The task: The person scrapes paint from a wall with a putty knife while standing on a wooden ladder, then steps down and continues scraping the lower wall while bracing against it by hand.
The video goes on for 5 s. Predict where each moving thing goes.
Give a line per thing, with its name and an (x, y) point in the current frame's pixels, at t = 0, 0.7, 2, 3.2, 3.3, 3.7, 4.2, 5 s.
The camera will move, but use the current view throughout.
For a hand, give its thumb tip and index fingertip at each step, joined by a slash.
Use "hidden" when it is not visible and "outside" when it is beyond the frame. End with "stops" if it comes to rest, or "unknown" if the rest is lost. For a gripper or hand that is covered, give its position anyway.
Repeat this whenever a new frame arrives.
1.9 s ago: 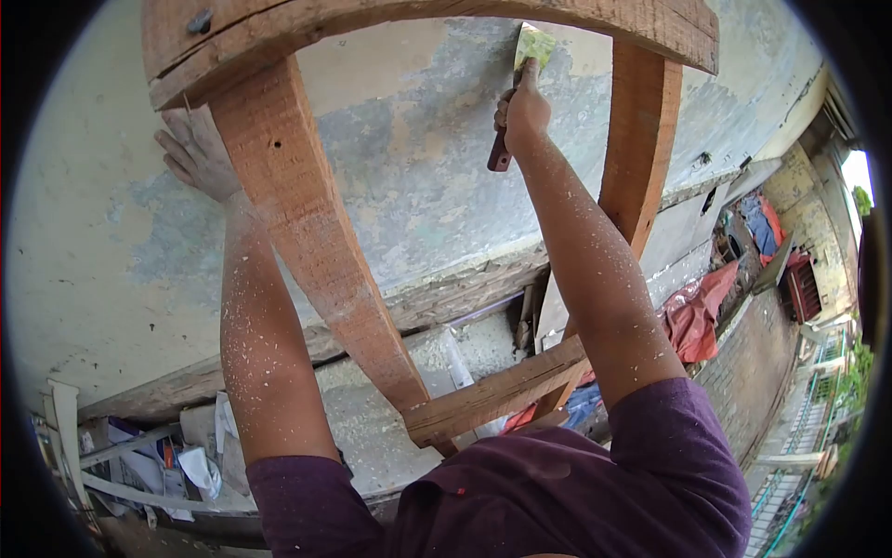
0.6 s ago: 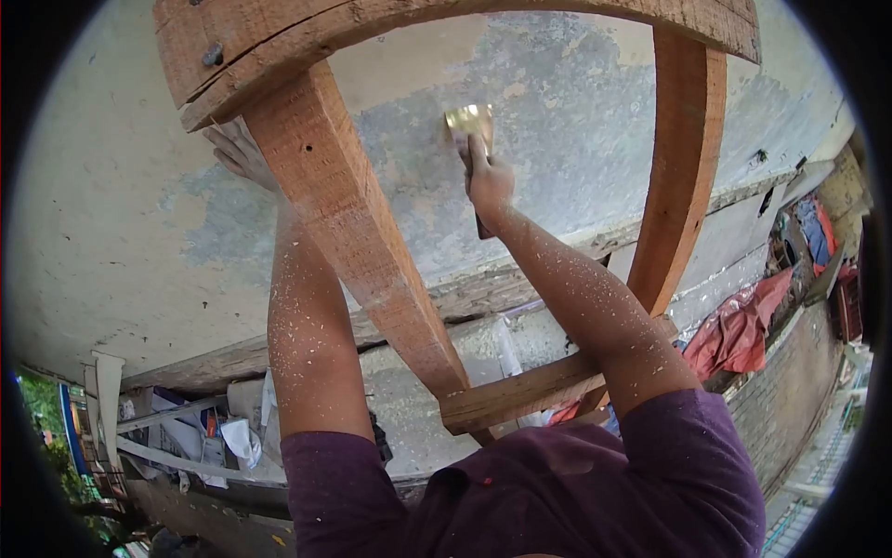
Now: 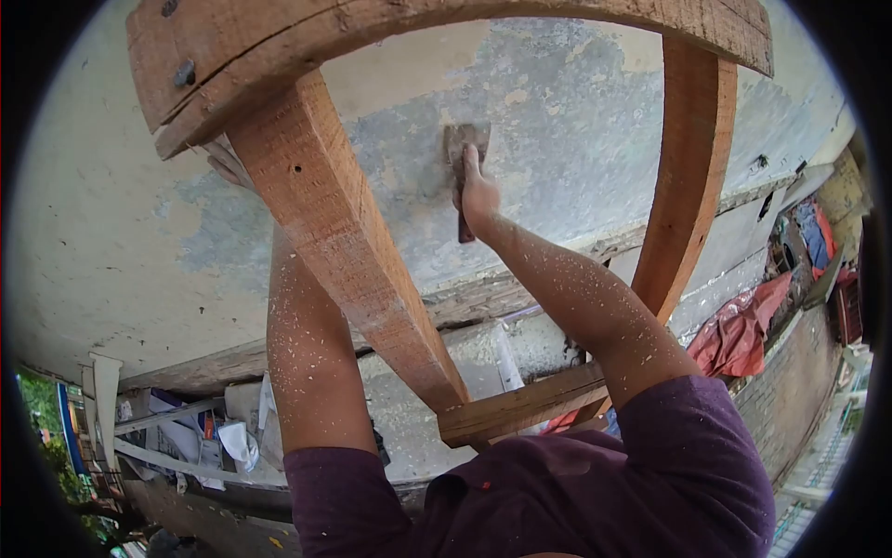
metal putty knife with dark red handle: (467, 174) (444, 112) (170, 208) (138, 177) (98, 132) (134, 177) (185, 105) (316, 245)
right hand: (469, 152)/(455, 187) (442, 62)/(427, 97) (319, 291)/(365, 172) (321, 291)/(369, 173) unknown

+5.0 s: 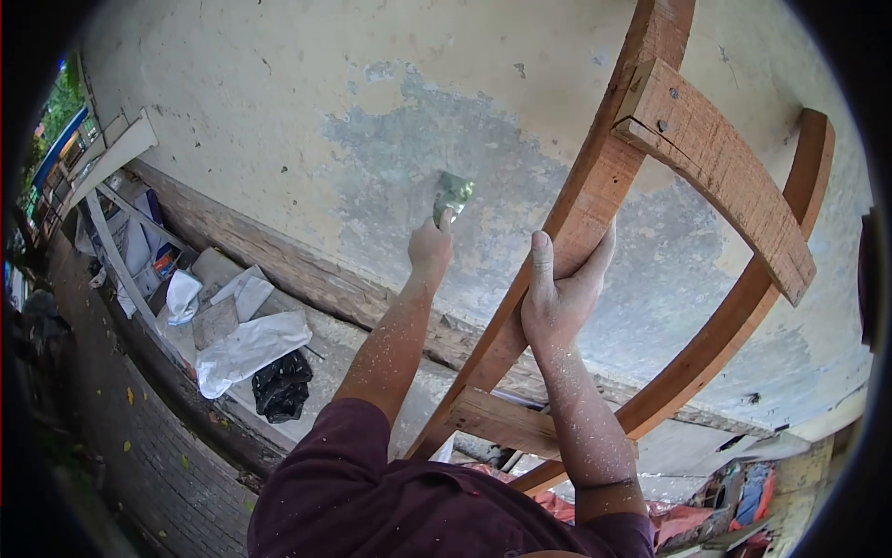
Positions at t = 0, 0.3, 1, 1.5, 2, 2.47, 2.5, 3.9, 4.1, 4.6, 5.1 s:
metal putty knife with dark red handle: (446, 211) (515, 122) (350, 165) (358, 169) (369, 184) (357, 121) (355, 127) (383, 157) (387, 153) (340, 404) (313, 536)
left hand: (450, 205)/(440, 222) (516, 125)/(492, 142) (350, 160)/(358, 185) (356, 161)/(362, 179) (361, 175)/(359, 198) (355, 123)/(351, 149) (353, 126)/(349, 153) (384, 148)/(382, 177) (397, 153)/(390, 174) (351, 408)/(343, 414) (323, 533)/(319, 540)

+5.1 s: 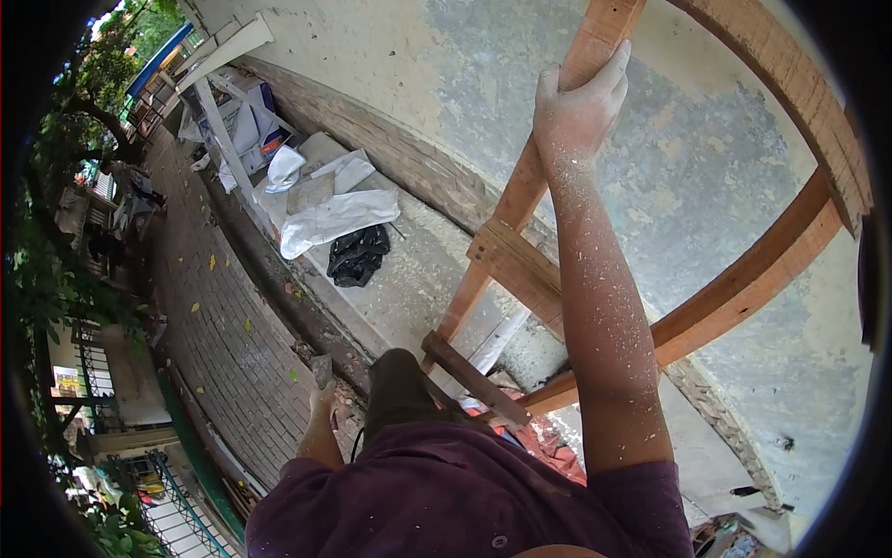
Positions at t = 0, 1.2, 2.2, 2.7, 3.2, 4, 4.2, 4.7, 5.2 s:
metal putty knife with dark red handle: (323, 381) (327, 287) (400, 88) (404, 72) (410, 55) outside outside outside outside
left hand: (333, 379)/(328, 388) (334, 293)/(332, 302) (402, 94)/(401, 97) (406, 72)/(405, 77) (410, 51)/(413, 62) outside/(409, 1) outside outside outside
right hand: (555, 70)/(631, 48) (557, 69)/(626, 47) (625, 120)/(672, 123) (566, 95)/(641, 107) (565, 99)/(646, 115) (580, 127)/(647, 140) (573, 119)/(637, 133) (567, 100)/(630, 127) (566, 102)/(624, 123)

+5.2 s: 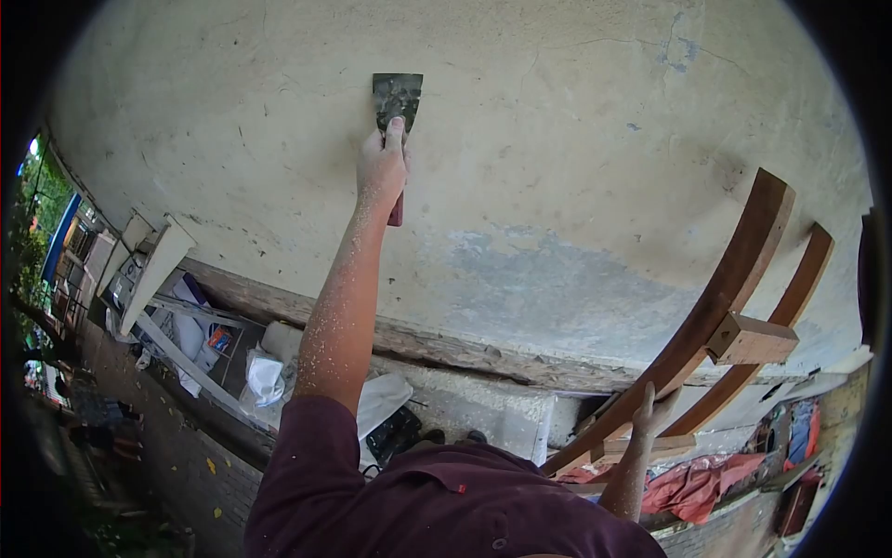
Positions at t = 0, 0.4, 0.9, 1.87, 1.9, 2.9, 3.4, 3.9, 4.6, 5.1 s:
metal putty knife with dark red handle: (396, 131) (405, 90) (468, 92) (649, 125) (663, 96) outside (510, 20) outside outside outside
left hand: (398, 120)/(407, 145) (409, 70)/(412, 107) (471, 73)/(475, 109) (497, 82)/(471, 23) (496, 84)/(473, 23) (480, 89)/(449, 31) (463, 86)/(425, 35) (419, 104)/(367, 59) (400, 142)/(329, 99) (399, 142)/(332, 97)
right hand: (650, 382)/(675, 374) (650, 383)/(672, 374) (651, 391)/(679, 387) (628, 162)/(652, 131) (644, 131)/(666, 101) (552, 48)/(561, 6) (506, 79)/(517, 30) (473, 46)/outside outside outside

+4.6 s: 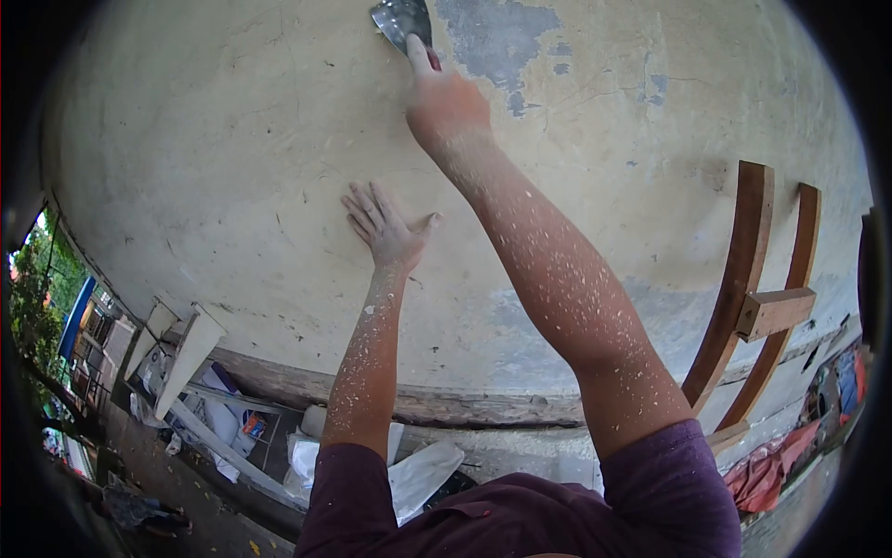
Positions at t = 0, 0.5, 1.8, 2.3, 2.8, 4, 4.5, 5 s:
metal putty knife with dark red handle: (413, 36) outside (598, 156) (632, 114) (558, 150) (448, 217) (541, 278) (566, 283)
right hand: (428, 89)/(420, 42) (516, 26)/outside (596, 192)/(603, 153) (626, 140)/(634, 98) (561, 197)/(563, 151) (452, 263)/(448, 216) (538, 292)/(536, 298) (566, 284)/(558, 298)

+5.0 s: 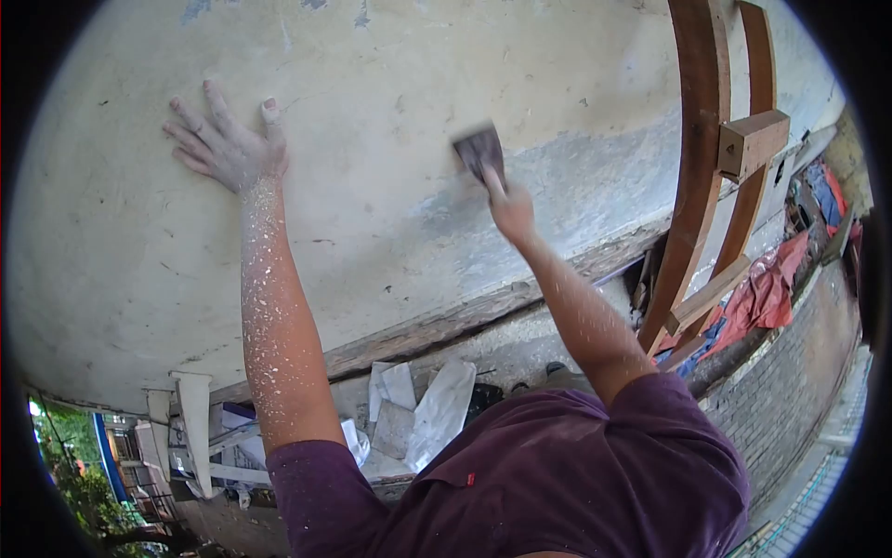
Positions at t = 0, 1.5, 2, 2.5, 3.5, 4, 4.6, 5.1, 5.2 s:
metal putty knife with dark red handle: (486, 167) (353, 250) (217, 238) (179, 270) (211, 250) (183, 240) (286, 297) (340, 271) (315, 245)
left hand: (276, 95)/(207, 77) (369, 273)/(389, 275) (238, 251)/(252, 256) (196, 279)/(214, 284) (226, 263)/(240, 265) (194, 253)/(213, 263) (289, 308)/(302, 311) (344, 278)/(357, 282) (318, 258)/(332, 261)
right hand: (486, 168)/(485, 187) (385, 189)/(378, 156) (393, 129)/(389, 87) (394, 128)/(391, 85) (388, 128)/(394, 77) stops

